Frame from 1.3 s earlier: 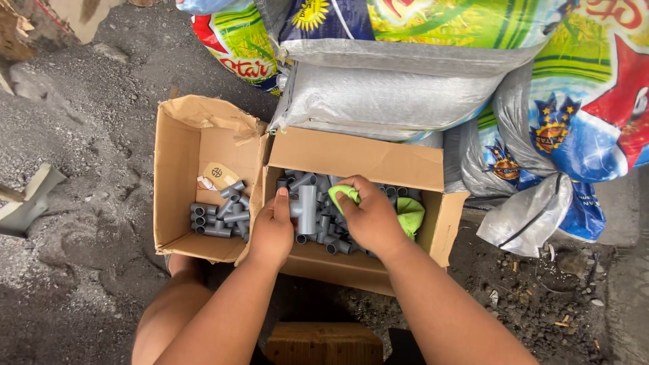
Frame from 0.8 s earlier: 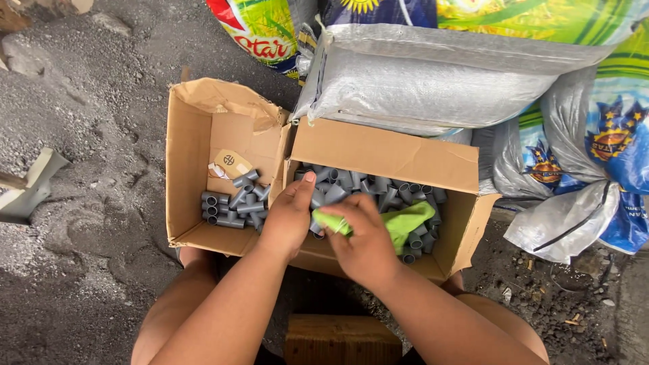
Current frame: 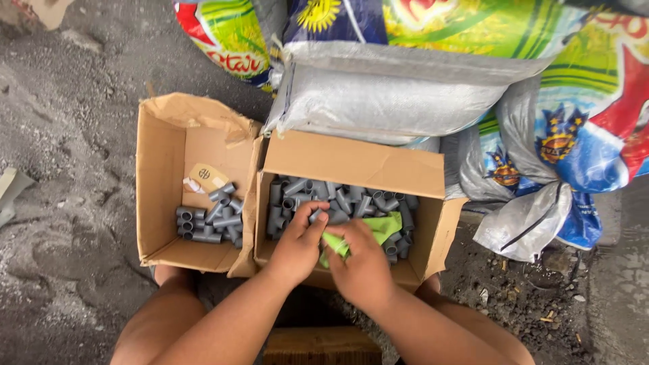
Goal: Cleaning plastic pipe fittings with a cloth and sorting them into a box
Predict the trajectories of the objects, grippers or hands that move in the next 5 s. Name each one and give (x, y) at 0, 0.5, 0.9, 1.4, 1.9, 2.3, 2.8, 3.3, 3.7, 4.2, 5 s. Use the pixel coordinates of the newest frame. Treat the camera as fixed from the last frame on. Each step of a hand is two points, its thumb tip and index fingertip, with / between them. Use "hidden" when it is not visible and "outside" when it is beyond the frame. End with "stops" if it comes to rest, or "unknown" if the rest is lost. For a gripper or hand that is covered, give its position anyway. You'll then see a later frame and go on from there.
gray plastic tee pipe fitting: (317, 218) (314, 215) (305, 210) (304, 211) (308, 203) (307, 206) (304, 205) (306, 212) (309, 212) (305, 220) (304, 222)
lime green cloth: (361, 233) (354, 231) (339, 225) (350, 223) (356, 223) (354, 225) (349, 227) (347, 218) (348, 218) (348, 223) (354, 239)
left hand: (322, 215)/(329, 209) (324, 216)/(322, 205) (316, 205)/(309, 194) (311, 206)/(307, 195) (300, 202)/(304, 177) (301, 204)/(305, 185) (294, 201)/(304, 186) (289, 199)/(304, 190) (297, 200)/(304, 186) (303, 200)/(307, 207) (313, 218)/(320, 202)
right hand: (328, 245)/(326, 229) (335, 226)/(347, 208) (352, 207)/(359, 207) (327, 223)/(334, 205) (319, 227)/(316, 209) (324, 229)/(321, 214) (307, 235)/(310, 213) (327, 210)/(326, 197) (328, 211)/(325, 198) (316, 226)/(316, 206) (319, 247)/(318, 221)

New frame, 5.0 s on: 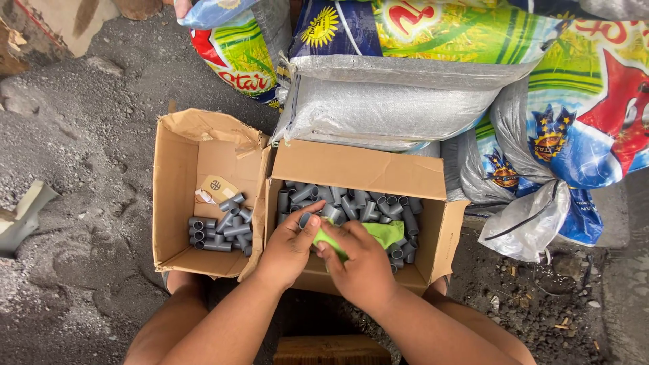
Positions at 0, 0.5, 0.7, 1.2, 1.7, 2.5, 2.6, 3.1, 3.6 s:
gray plastic tee pipe fitting: (309, 222) (296, 221) (297, 221) (299, 211) (293, 220) (300, 220) (296, 217) (296, 210) (295, 209)
lime green cloth: (357, 236) (346, 232) (344, 227) (347, 228) (338, 227) (344, 219) (346, 228) (344, 228) (339, 227)
left hand: (317, 217)/(324, 204) (291, 202)/(304, 199) (275, 200)/(297, 200) (284, 200)/(301, 202) (278, 204)/(295, 203) (288, 213)/(294, 208) (293, 211)/(296, 207) (286, 206)/(294, 202) (288, 205)/(296, 203)
right hand: (324, 244)/(322, 220) (313, 232)/(307, 216) (312, 224)/(310, 207) (306, 235)/(298, 224) (312, 218)/(308, 205) (327, 212)/(325, 201) (314, 228)/(309, 215) (303, 230)/(296, 215) (309, 228)/(302, 216)

